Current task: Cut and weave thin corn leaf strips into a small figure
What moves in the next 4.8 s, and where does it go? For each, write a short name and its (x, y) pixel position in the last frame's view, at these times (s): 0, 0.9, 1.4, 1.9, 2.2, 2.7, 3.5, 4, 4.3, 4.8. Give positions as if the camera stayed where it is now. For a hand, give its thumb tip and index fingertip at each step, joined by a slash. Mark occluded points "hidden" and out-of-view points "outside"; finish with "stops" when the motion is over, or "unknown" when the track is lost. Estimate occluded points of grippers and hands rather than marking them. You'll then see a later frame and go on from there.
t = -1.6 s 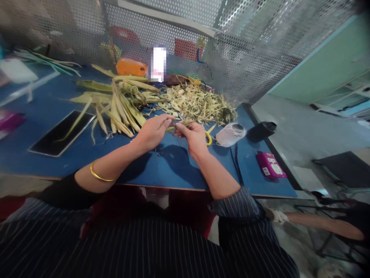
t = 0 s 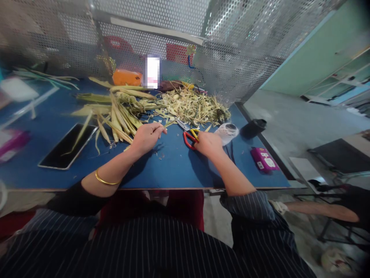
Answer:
bunch of thin corn leaf strips: (165, 126) (165, 129) (167, 130) (168, 138) (157, 154) (163, 135) (149, 128) stops
red and yellow handled scissors: (188, 134) (174, 139) (174, 139) (174, 139) (174, 139) (174, 139) (174, 139) (172, 137) (187, 150) (205, 163)
spool of white thread: (227, 134) (227, 134) (222, 136) (219, 141) (213, 144) (213, 144) (223, 137) (230, 136) stops
left hand: (162, 129)/(165, 135) (163, 130)/(166, 135) (164, 132)/(167, 137) (171, 140)/(171, 146) (173, 148)/(171, 153) (166, 139)/(167, 142) (156, 127)/(157, 130) stops
right hand: (197, 142)/(199, 140) (201, 143)/(201, 144) (204, 160)/(201, 159) (173, 164)/(169, 162) (152, 172)/(151, 172) (205, 136)/(226, 131) (223, 136)/(226, 125) (170, 145)/(175, 140) (194, 162)/(192, 145) (208, 156)/(197, 161)

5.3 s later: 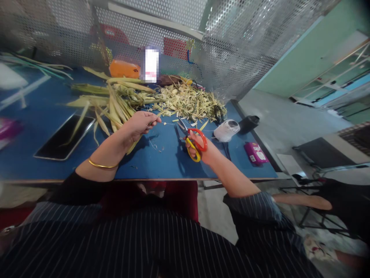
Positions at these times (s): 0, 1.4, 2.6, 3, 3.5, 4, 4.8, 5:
bunch of thin corn leaf strips: (150, 123) (151, 122) (165, 128) (170, 120) (170, 133) (160, 116) (168, 128) (176, 132)
left hand: (158, 120)/(159, 123) (161, 117)/(161, 122) (162, 129)/(161, 135) (166, 121)/(166, 128) (162, 133)/(164, 137) (156, 120)/(159, 124) (158, 130)/(160, 133) (168, 132)/(170, 138)
right hand: (190, 130)/(187, 140) (167, 120)/(167, 124) (185, 106)/(185, 112) (180, 117)/(180, 121) (183, 114)/(182, 120) (171, 128)/(172, 134) (174, 122)/(174, 129) (176, 120)/(177, 126)

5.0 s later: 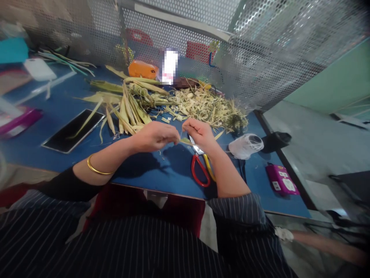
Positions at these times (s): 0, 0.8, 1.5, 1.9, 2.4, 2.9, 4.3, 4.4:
bunch of thin corn leaf strips: (183, 141) (175, 128) (166, 118) (168, 121) (176, 121) (171, 129) (161, 151) (159, 150)
left hand: (174, 140)/(175, 145) (170, 123)/(171, 129) (163, 118)/(164, 121) (165, 123)/(164, 126) (172, 122)/(173, 129) (172, 130)/(172, 135) (176, 130)/(177, 131) (176, 133)/(176, 129)
right hand: (185, 126)/(186, 133) (178, 130)/(178, 136) (173, 131)/(172, 138) (178, 130)/(177, 136) (179, 129)/(181, 135) (177, 134)/(174, 140) (177, 131)/(178, 135) (178, 131)/(179, 135)

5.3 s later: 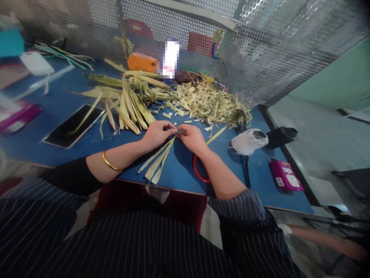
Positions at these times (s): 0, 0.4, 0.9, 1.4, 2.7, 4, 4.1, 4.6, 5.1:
bunch of thin corn leaf strips: (162, 156) (161, 159) (158, 162) (157, 163) (160, 160) (159, 152) (155, 151) (153, 152) (157, 151)
left hand: (176, 131)/(176, 133) (177, 131)/(176, 134) (176, 138)/(177, 140) (173, 140)/(176, 143) (180, 134)/(177, 138) (174, 132)/(177, 132) (174, 132)/(177, 131) (176, 130)/(175, 132) (175, 128)/(178, 130)
right hand: (177, 134)/(175, 133) (177, 137)/(179, 130) (178, 127)/(180, 125) (178, 127)/(180, 125) (180, 125)/(182, 129) (179, 133)/(175, 128) (179, 132)/(176, 128) stops

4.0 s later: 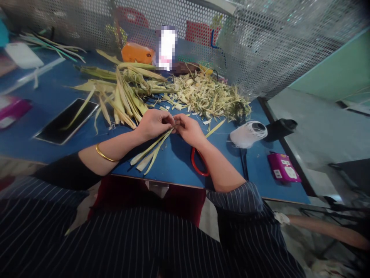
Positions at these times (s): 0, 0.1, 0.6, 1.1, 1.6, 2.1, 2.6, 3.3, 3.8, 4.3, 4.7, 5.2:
bunch of thin corn leaf strips: (156, 147) (152, 146) (150, 147) (154, 145) (155, 144) (153, 143) (151, 144) (154, 147) (153, 148) (154, 146) (161, 138) (148, 134)
left hand: (171, 126)/(173, 126) (171, 125)/(174, 125) (173, 124)/(172, 126) (172, 122)/(175, 123) (174, 122)/(173, 123) (172, 118)/(172, 121) (164, 119)/(163, 122) (171, 118)/(168, 120) (169, 120)/(166, 121) (174, 112)/(173, 115) (180, 127)/(179, 130) (176, 114)/(166, 120)
right hand: (176, 127)/(172, 122) (176, 126)/(173, 122) (175, 125)/(174, 122) (173, 126)/(172, 123) (173, 124)/(174, 126) (176, 125)/(176, 124) (179, 125)/(180, 125) (174, 125)/(177, 126) (174, 126)/(176, 127) (170, 121)/(173, 129) (185, 109)/(183, 118) (170, 127)/(169, 132)

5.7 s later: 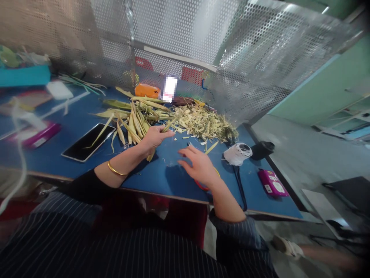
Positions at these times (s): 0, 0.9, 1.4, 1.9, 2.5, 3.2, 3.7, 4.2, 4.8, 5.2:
bunch of thin corn leaf strips: (160, 135) (163, 125) (163, 127) (163, 128) (166, 130) (164, 153) (187, 118) (172, 124) (167, 119) (176, 120)
red and yellow handled scissors: (203, 176) (199, 168) (187, 169) (184, 168) (185, 163) (206, 165) stops
left hand: (176, 134)/(172, 136) (171, 130)/(168, 133) (172, 130)/(167, 133) (169, 131)/(164, 136) (172, 134)/(168, 138) (178, 141)/(180, 140) (178, 139)/(178, 133) (181, 141)/(179, 144) (177, 134)/(180, 139) (182, 137)/(181, 142)
right hand: (180, 161)/(178, 154) (200, 177)/(197, 163) (209, 165)/(178, 158) (197, 154)/(173, 160) (191, 150)/(173, 155) (198, 149)/(194, 141) (181, 139)/(183, 139) (177, 142)/(178, 146) (176, 146)/(178, 151) (182, 139)/(179, 137)

